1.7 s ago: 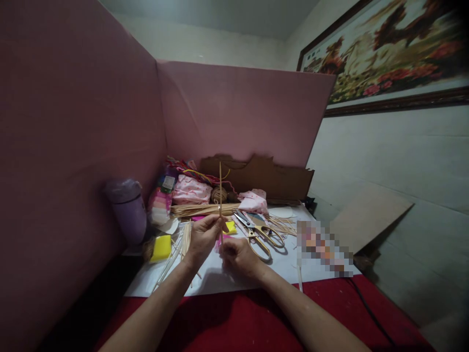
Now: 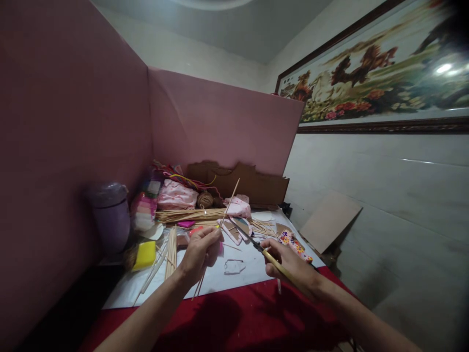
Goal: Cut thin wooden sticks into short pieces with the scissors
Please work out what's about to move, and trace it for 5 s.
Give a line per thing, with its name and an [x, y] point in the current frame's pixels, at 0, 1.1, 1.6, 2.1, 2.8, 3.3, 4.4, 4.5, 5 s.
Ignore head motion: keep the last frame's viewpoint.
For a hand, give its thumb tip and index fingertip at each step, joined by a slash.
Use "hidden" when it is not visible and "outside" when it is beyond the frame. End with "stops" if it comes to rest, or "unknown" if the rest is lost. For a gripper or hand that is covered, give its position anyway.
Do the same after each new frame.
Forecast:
gold-handled scissors: [264, 252] [252, 254] [251, 253] [250, 253] [250, 255] [251, 257] [251, 264] [252, 264] [248, 266]
long thin wooden stick: [219, 229] [221, 242] [221, 242] [221, 242] [218, 237] [218, 236] [217, 243] [217, 245] [214, 242]
left hand: [221, 229]/[218, 240] [228, 238]/[220, 250] [227, 238]/[220, 250] [226, 237]/[219, 250] [224, 234]/[222, 250] [223, 235]/[215, 247] [223, 244]/[209, 251] [224, 248]/[210, 252] [216, 240]/[216, 251]
right hand: [261, 269]/[261, 253] [249, 267]/[250, 254] [245, 265]/[246, 251] [243, 266]/[244, 251] [241, 271]/[250, 260] [242, 275]/[249, 262] [242, 287]/[249, 268] [244, 287]/[251, 268] [237, 283]/[247, 271]

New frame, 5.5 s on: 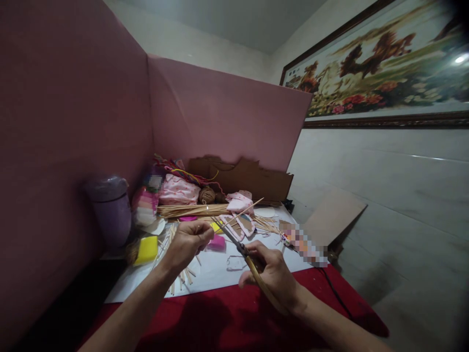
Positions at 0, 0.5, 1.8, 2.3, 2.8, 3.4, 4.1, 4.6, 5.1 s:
gold-handled scissors: [248, 260] [255, 253] [271, 258] [243, 236] [241, 244] stops
long thin wooden stick: [216, 232] [224, 225] [242, 227] [216, 212] [228, 226] [231, 234] hidden hidden hidden
short thin wooden stick: hidden [187, 270] [226, 293] [200, 255] hidden hidden hidden hidden hidden
short thin wooden stick: hidden hidden hidden hidden hidden hidden hidden [200, 245] [188, 237]
left hand: [217, 230]/[210, 241] [226, 230]/[212, 235] [250, 229]/[233, 234] [222, 209]/[218, 218] [226, 232]/[223, 239] [227, 239]/[223, 245] [225, 231]/[222, 239] [182, 197]/[176, 202] [179, 221]/[179, 219]
right hand: [236, 279]/[244, 258] [242, 276]/[248, 246] [265, 283]/[271, 260] [249, 242]/[248, 232] [247, 233]/[244, 219] [241, 233]/[238, 227] [252, 215]/[251, 225] [240, 218]/[237, 219] [200, 253]/[196, 248]

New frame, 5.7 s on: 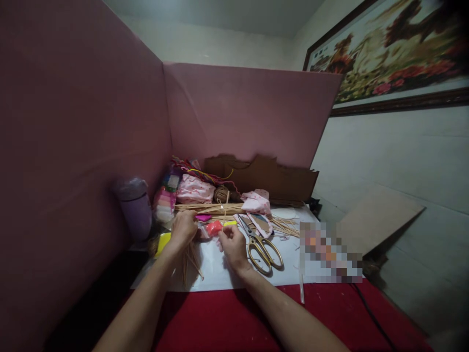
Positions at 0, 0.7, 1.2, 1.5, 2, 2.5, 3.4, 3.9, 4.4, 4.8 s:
long thin wooden stick: hidden hidden hidden hidden hidden [238, 179] [229, 208] [239, 203] [221, 201] [219, 202]
short thin wooden stick: [225, 210] [241, 211] [243, 209] [245, 208] [247, 206] [235, 226] [235, 209] [241, 206] [225, 218] [223, 220]
left hand: [195, 218]/[197, 220] [225, 215]/[223, 216] [222, 214]/[221, 215] [218, 212]/[218, 212] [233, 211]/[233, 213] [237, 182]/[238, 185] [230, 236]/[233, 235] [214, 228]/[220, 227] [212, 246]/[220, 249] [225, 231]/[227, 222]
right hand: [220, 231]/[222, 234] [227, 226]/[230, 230] [228, 225]/[231, 229] [229, 224]/[231, 228] [230, 224]/[229, 228] [225, 241]/[218, 243] [229, 221]/[229, 226] [228, 222]/[232, 226] [223, 239]/[223, 237] [227, 248]/[224, 248]

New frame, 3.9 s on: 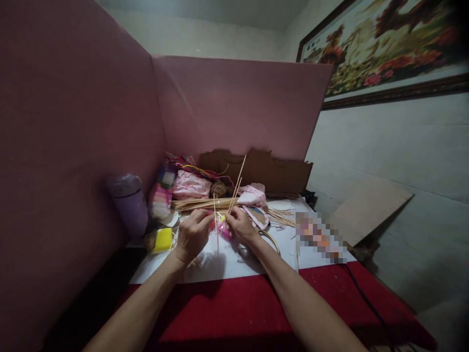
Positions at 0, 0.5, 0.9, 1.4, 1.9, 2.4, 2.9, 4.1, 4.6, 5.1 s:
gold-handled scissors: [262, 236] [262, 236] [262, 236] [262, 236] [262, 236] [262, 236] [262, 236] [262, 236] [250, 236] [270, 228]
long thin wooden stick: [234, 196] [217, 195] [215, 196] [218, 197] [217, 196] [223, 199] [224, 198] [222, 201] [213, 199] [216, 209]
short thin wooden stick: [235, 198] [222, 210] [220, 212] [220, 218] [219, 219] [222, 221] [222, 223] [219, 232] [215, 242] [195, 262]
left hand: [210, 221]/[216, 220] [209, 240]/[217, 242] [221, 223]/[223, 215] [220, 221]/[224, 221] [219, 222]/[222, 226] [224, 222]/[225, 227] [228, 205]/[228, 210] [224, 209]/[224, 217] [218, 207]/[218, 216] [220, 210]/[218, 220]
right hand: [224, 215]/[229, 218] [219, 232]/[220, 230] [225, 240]/[221, 241] [226, 242]/[225, 244] [222, 241]/[219, 246] [222, 240]/[220, 247] [223, 241]/[222, 246] [223, 241]/[221, 247] [255, 243]/[255, 232] [266, 235]/[265, 229]

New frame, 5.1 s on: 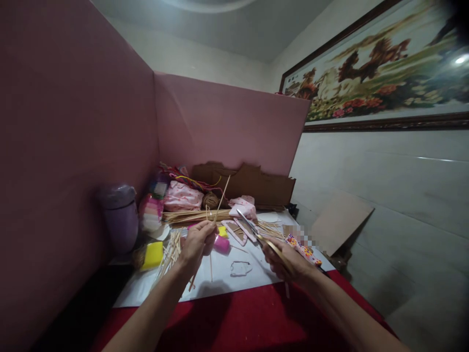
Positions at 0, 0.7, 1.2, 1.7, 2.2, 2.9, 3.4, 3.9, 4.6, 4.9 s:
gold-handled scissors: [264, 241] [262, 254] [256, 254] [252, 252] [252, 253] [252, 254] [247, 262] [248, 258] [245, 265] [245, 263]
long thin wooden stick: [214, 222] [214, 224] [221, 238] [219, 237] [220, 237] [220, 233] [216, 234] stops
left hand: [218, 223]/[215, 233] [216, 223]/[214, 238] [225, 235]/[221, 248] [224, 237]/[221, 249] [224, 239]/[221, 250] [221, 236]/[221, 242] [218, 235]/[211, 248] [220, 234]/[219, 242] [220, 237]/[211, 244] [221, 234]/[214, 244]
right hand: [260, 247]/[258, 241] [257, 267]/[257, 254] [248, 265]/[248, 250] [245, 263]/[246, 251] [243, 263]/[248, 254] [240, 262]/[248, 253] [234, 273]/[243, 258] [235, 270]/[245, 258] [234, 282]/[241, 261] [233, 280]/[242, 262]

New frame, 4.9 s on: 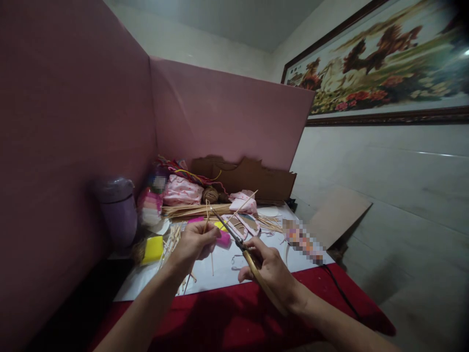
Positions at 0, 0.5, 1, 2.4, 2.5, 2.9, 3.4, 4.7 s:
gold-handled scissors: [248, 257] [247, 259] [246, 256] [258, 247] [256, 239] [243, 232] [248, 238] [248, 238]
long thin wooden stick: [218, 232] [216, 229] [217, 230] [207, 221] [213, 224] [222, 227] [229, 237] hidden
left hand: [223, 229]/[215, 238] [219, 228]/[210, 244] [220, 229]/[217, 238] [214, 221]/[208, 228] [217, 222]/[214, 231] [225, 226]/[221, 237] [226, 240]/[227, 247] [227, 232]/[224, 243]
right hand: [235, 274]/[244, 256] [234, 276]/[242, 257] [234, 271]/[244, 256] [248, 249]/[254, 243] [251, 240]/[255, 236] [244, 231]/[246, 231] [239, 236]/[234, 228] [246, 218]/[245, 225]

